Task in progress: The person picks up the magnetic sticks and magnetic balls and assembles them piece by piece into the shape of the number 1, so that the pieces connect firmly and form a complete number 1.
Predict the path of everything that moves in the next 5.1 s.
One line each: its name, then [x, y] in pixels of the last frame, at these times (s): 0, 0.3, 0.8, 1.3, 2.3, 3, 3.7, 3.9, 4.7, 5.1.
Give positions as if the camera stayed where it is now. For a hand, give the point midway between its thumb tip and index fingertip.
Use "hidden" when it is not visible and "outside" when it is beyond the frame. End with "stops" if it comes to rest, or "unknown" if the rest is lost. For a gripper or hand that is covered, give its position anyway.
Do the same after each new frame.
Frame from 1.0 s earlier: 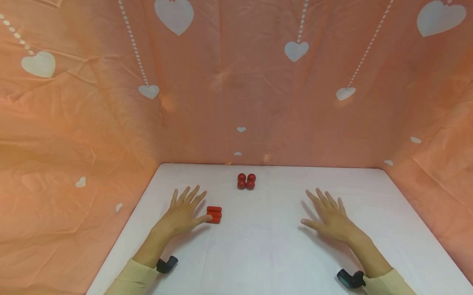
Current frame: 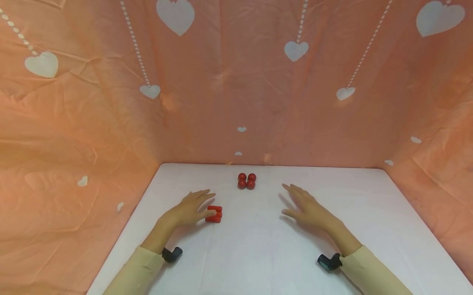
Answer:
red magnetic stick: [215, 208] [215, 208] [215, 208] [215, 208] [215, 208] [216, 208] [217, 208] [218, 208] [225, 202] [231, 200]
red magnetic ball: [251, 184] [251, 184] [251, 184] [251, 184] [251, 184] [251, 184] [252, 186] [252, 186] [257, 188] [263, 189]
left hand: [211, 204] [214, 204] [215, 204] [216, 205] [214, 209] [214, 209] [214, 209] [215, 209] [223, 205] [228, 203]
right hand: [280, 198] [276, 195] [269, 191] [262, 189] [252, 185] [249, 185] [249, 186] [249, 186] [254, 188] [260, 191]

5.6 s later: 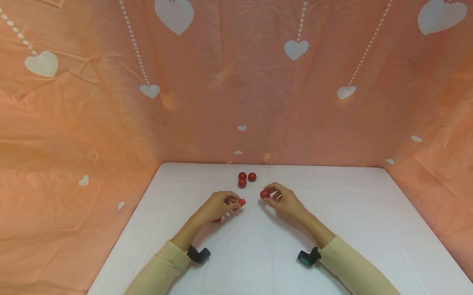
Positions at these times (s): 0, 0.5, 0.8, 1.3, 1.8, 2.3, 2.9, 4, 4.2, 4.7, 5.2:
red magnetic stick: [239, 203] [249, 209] [253, 211] [257, 213] [259, 214] [259, 215] [259, 215] [262, 216] stops
red magnetic ball: [265, 194] [267, 201] [268, 203] [268, 204] [267, 206] [266, 207] [267, 207] [271, 206] stops
left hand: [239, 205] [248, 211] [252, 215] [256, 217] [257, 217] [258, 217] [257, 217] [249, 208] [245, 202] [241, 190] [239, 185]
right hand: [262, 196] [264, 203] [265, 205] [265, 206] [264, 207] [264, 209] [264, 209] [266, 208] stops

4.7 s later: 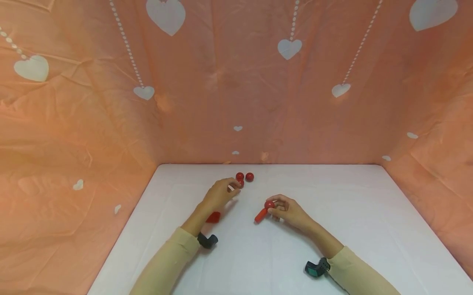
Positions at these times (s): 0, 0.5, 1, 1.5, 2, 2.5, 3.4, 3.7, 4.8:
red magnetic ball: [240, 184] [240, 184] [240, 183] [240, 183] [239, 184] [239, 184] [240, 191] [241, 194] [245, 206]
left hand: [238, 191] [236, 185] [237, 184] [238, 184] [237, 185] [237, 186] [239, 191] [240, 196] [243, 208]

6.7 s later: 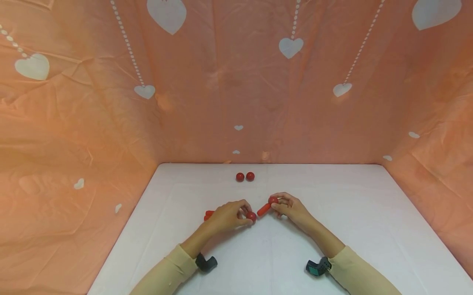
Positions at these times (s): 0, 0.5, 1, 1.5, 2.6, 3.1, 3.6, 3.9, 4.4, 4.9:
right hand: [268, 203] [269, 202] [269, 202] [268, 203] [269, 203] [266, 204] [261, 209] [259, 213] [257, 215] [257, 217]

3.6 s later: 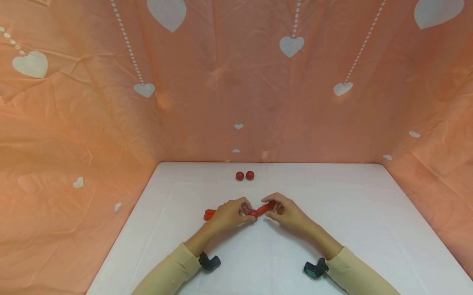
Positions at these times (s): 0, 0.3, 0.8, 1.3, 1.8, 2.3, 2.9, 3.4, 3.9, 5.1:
red magnetic stick: [262, 210] [264, 209] [264, 209] [265, 209] [265, 209] [267, 208] [270, 207] stops
red magnetic ball: [273, 204] [274, 204] [274, 202] [274, 199] [274, 199] [276, 198] [279, 197] stops
red magnetic ball: [253, 214] [254, 214] [255, 213] [257, 213] [258, 213] [259, 213] [263, 211] stops
left hand: [251, 216] [251, 216] [252, 216] [254, 216] [254, 217] [251, 215] [237, 209] [225, 206] [217, 207] [211, 212]
right hand: [261, 209] [259, 212] [257, 214] [256, 216] [256, 217] [257, 216] [260, 214] stops

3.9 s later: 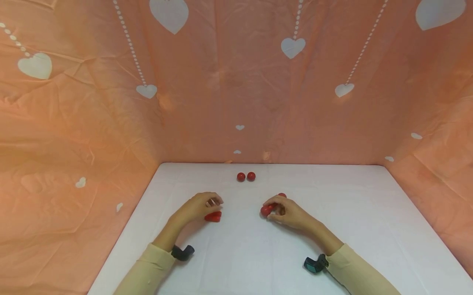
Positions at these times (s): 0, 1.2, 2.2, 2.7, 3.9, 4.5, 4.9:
red magnetic stick: [216, 214] [216, 214] [215, 213] [217, 211] [233, 211] [241, 212] [245, 214]
left hand: [218, 208] [212, 212] [213, 213] [214, 211] [231, 212] [239, 214] [243, 217]

